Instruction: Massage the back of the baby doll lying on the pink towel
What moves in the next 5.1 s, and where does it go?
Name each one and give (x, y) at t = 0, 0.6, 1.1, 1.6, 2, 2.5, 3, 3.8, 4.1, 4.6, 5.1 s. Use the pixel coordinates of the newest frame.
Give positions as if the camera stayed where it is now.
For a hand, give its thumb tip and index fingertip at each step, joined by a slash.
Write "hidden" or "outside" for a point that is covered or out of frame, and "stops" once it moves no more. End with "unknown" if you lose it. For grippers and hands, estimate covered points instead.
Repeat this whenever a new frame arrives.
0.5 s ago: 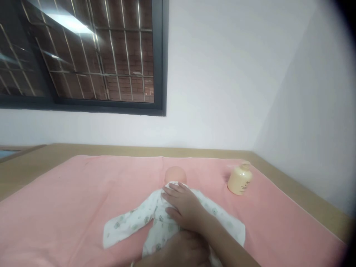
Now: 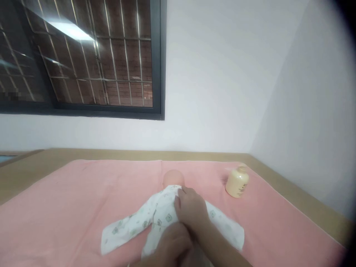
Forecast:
baby doll in white patterned onesie: (171, 220) (174, 223) (176, 226) (176, 226) (177, 229) (179, 230) (178, 230) (178, 232) stops
left hand: (189, 253)/(195, 251) (175, 191)/(168, 196) (173, 186)/(168, 194) (169, 191)/(166, 198) (176, 207)/(165, 193) (172, 191)/(168, 200) (170, 193)/(167, 201) (173, 198)/(166, 201) (173, 195)/(169, 202) (174, 196)/(170, 202) (174, 198)/(170, 203)
right hand: (179, 198)/(178, 196) (178, 187)/(182, 195) (183, 185)/(183, 199) (182, 194)/(184, 199) (188, 196)/(191, 209) (183, 190)/(186, 201) (182, 192)/(185, 201) (183, 192)/(186, 202) (182, 197)/(185, 204) (181, 197)/(185, 206) unknown

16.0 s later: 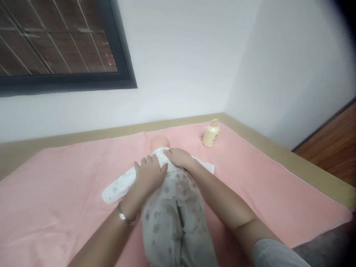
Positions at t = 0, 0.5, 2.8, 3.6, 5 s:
baby doll in white patterned onesie: (169, 186) (168, 185) (166, 186) (166, 184) (162, 182)
left hand: (165, 163)/(157, 160) (164, 162)/(157, 159) (164, 157)/(157, 162) (158, 155)/(154, 160) (196, 194)/(189, 186)
right hand: (164, 150)/(167, 155) (163, 151)/(167, 156) (162, 158)/(169, 164) (164, 151)/(169, 156) (162, 151)/(153, 147)

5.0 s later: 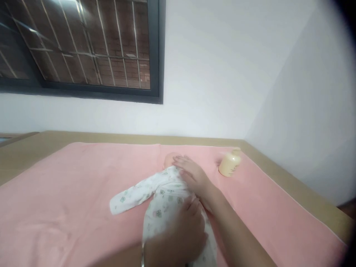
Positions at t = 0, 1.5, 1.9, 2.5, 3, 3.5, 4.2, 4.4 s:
baby doll in white patterned onesie: (175, 205) (175, 207) (175, 207) (175, 207) (175, 202) (201, 189) stops
left hand: (211, 233)/(202, 218) (208, 230)/(204, 217) (207, 228)/(205, 219) (208, 230)/(204, 217) (205, 226)/(207, 218) (203, 149)/(213, 154) (214, 136)/(224, 145) (216, 136)/(224, 145)
right hand: (180, 170)/(171, 163) (168, 188)/(164, 172) (165, 189)/(163, 169) (167, 186)/(166, 166) (168, 187)/(162, 176) (246, 147)/(248, 137) (233, 155)/(230, 142) (234, 154)/(231, 142)

